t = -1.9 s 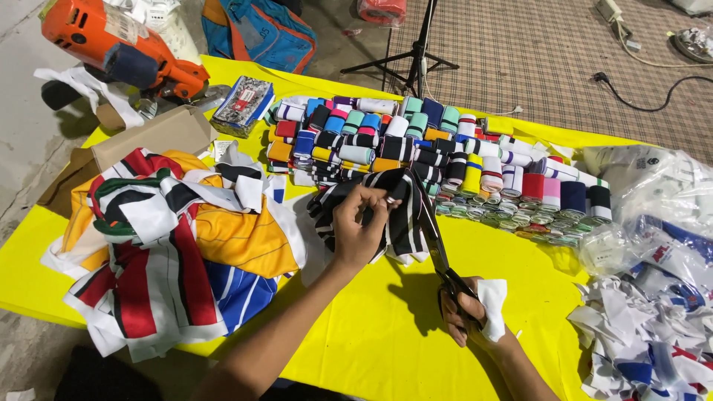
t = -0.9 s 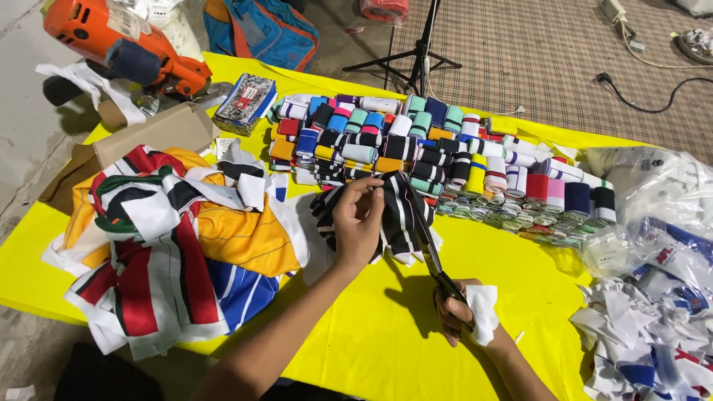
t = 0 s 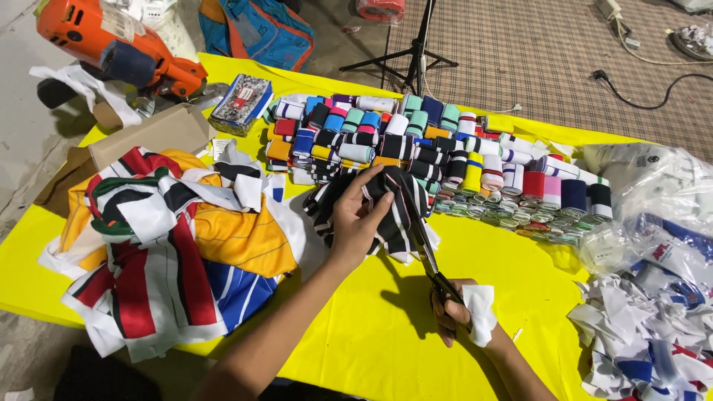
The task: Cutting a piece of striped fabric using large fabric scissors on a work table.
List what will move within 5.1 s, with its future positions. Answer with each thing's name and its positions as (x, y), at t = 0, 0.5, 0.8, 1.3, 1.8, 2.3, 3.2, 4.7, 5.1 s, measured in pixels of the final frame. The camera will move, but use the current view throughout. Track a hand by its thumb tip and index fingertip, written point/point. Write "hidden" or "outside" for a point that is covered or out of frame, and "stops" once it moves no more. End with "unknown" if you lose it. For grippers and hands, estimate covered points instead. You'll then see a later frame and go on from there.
left hand: (392, 197)/(384, 166) (392, 196)/(384, 171) (398, 205)/(388, 172) (409, 216)/(394, 175) (410, 218)/(391, 173) (410, 218)/(392, 172) (410, 220)/(393, 174) stops
right hand: (450, 307)/(441, 314) (446, 310)/(441, 316) (448, 310)/(437, 315) (444, 311)/(435, 313) (445, 313)/(437, 315) (444, 314)/(436, 315) (436, 307)/(436, 317) (428, 302)/(436, 316) (428, 301)/(440, 318)

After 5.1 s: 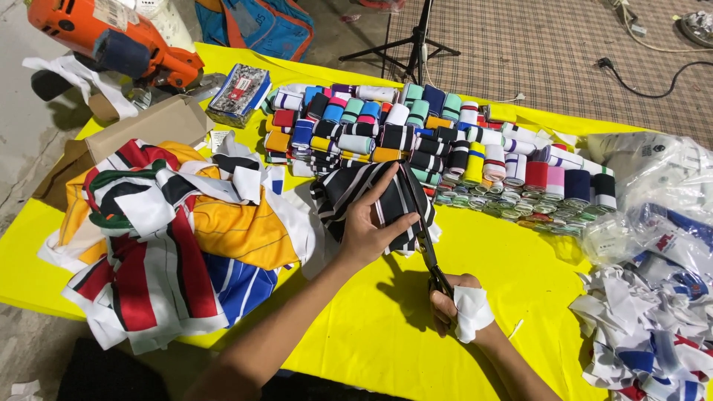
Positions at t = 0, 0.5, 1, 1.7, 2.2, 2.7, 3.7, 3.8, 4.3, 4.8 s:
left hand: (413, 216)/(396, 164) (394, 193)/(379, 155) (408, 208)/(393, 162) (407, 209)/(394, 161) (408, 211)/(396, 161) (408, 212)/(397, 161) (397, 200)/(373, 145) (401, 204)/(375, 148) (408, 213)/(385, 155) (406, 211)/(398, 158)
right hand: (429, 294)/(441, 310) (430, 295)/(445, 310) (440, 300)/(442, 311) (433, 295)/(436, 307) (423, 295)/(442, 310) (428, 306)/(449, 309) (441, 303)/(442, 313) (439, 301)/(435, 309) (425, 295)/(436, 306) (438, 303)/(436, 306)

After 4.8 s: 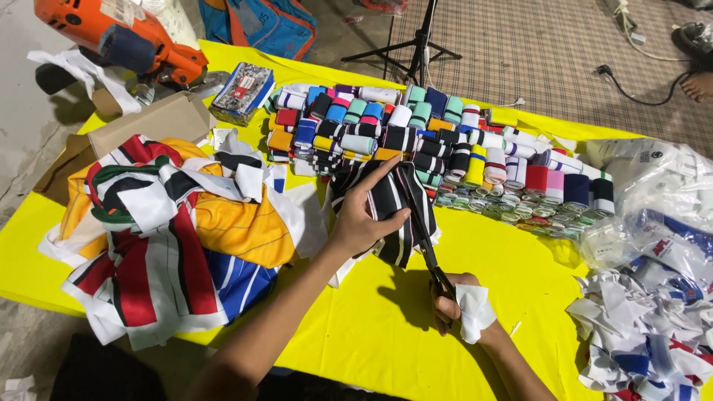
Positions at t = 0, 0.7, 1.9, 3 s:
left hand: (408, 211)/(401, 158) (410, 213)/(401, 158) (404, 196)/(401, 157) (406, 208)/(397, 159)

